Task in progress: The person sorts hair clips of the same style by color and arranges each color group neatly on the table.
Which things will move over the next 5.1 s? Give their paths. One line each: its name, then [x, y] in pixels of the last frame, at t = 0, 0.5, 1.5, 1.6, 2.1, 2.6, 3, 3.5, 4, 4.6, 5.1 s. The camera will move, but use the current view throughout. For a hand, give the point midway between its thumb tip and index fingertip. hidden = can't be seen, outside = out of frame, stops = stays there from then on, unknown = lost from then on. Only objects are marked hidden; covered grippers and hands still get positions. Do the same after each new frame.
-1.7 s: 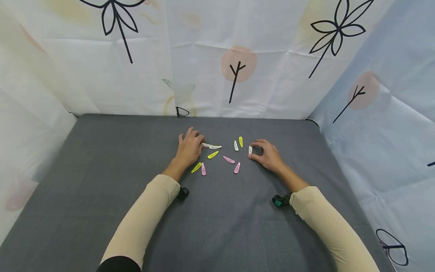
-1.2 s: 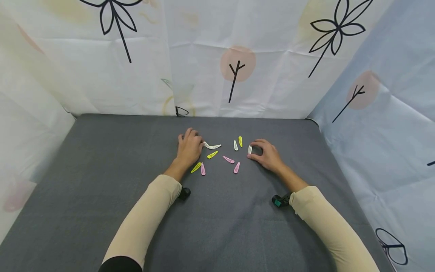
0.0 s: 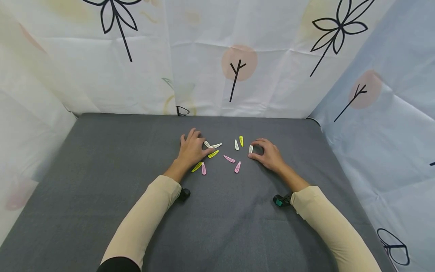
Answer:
white hair clip: [207, 144] [207, 144] [167, 152] [163, 152] [157, 152] stops
white hair clip: [251, 150] [251, 150] [250, 150] [250, 150] [251, 149] [251, 149] [251, 149] [251, 149] [251, 150] [251, 150] [242, 147]
left hand: [208, 145] [208, 145] [167, 153] [162, 154] [156, 154] [155, 153] stops

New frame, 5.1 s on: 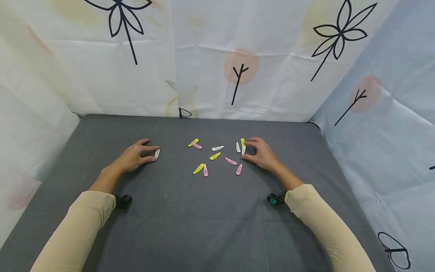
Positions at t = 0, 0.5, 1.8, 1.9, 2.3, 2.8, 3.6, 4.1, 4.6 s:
white hair clip: [243, 150] [219, 149] [170, 157] [168, 157] [168, 154] stops
right hand: [242, 151] [217, 151] [167, 158] [164, 158] [163, 155] [161, 154] [172, 150] [205, 148] [233, 144]

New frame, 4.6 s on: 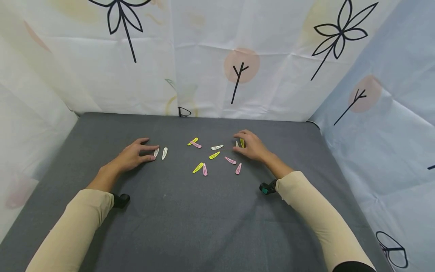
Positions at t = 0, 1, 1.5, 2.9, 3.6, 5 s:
white hair clip: [237, 144] [237, 147] [235, 143] [237, 146] [239, 145] [183, 150]
right hand: [232, 143] [237, 144] [234, 141] [236, 147] [238, 147] [180, 152]

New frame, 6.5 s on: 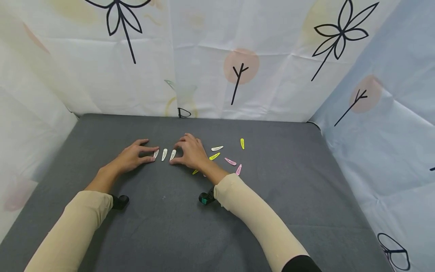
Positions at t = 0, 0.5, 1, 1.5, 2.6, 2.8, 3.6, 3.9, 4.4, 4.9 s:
white hair clip: [217, 149] [217, 149] [217, 149] [217, 148] [217, 148] [217, 148] [217, 147] [217, 147] [203, 149] [187, 153]
right hand: [171, 155] [203, 144] [219, 149] [219, 149] [218, 151] [216, 149] [215, 148] [214, 148] [201, 151] [184, 155]

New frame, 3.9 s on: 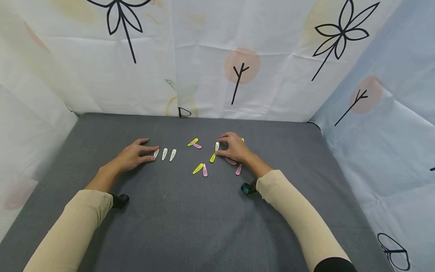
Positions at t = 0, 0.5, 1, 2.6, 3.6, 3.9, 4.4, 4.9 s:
white hair clip: [217, 147] [203, 148] [187, 153] [181, 155] stops
right hand: [214, 148] [201, 150] [184, 155] [177, 156] [186, 156] [205, 153] [231, 145] [240, 143]

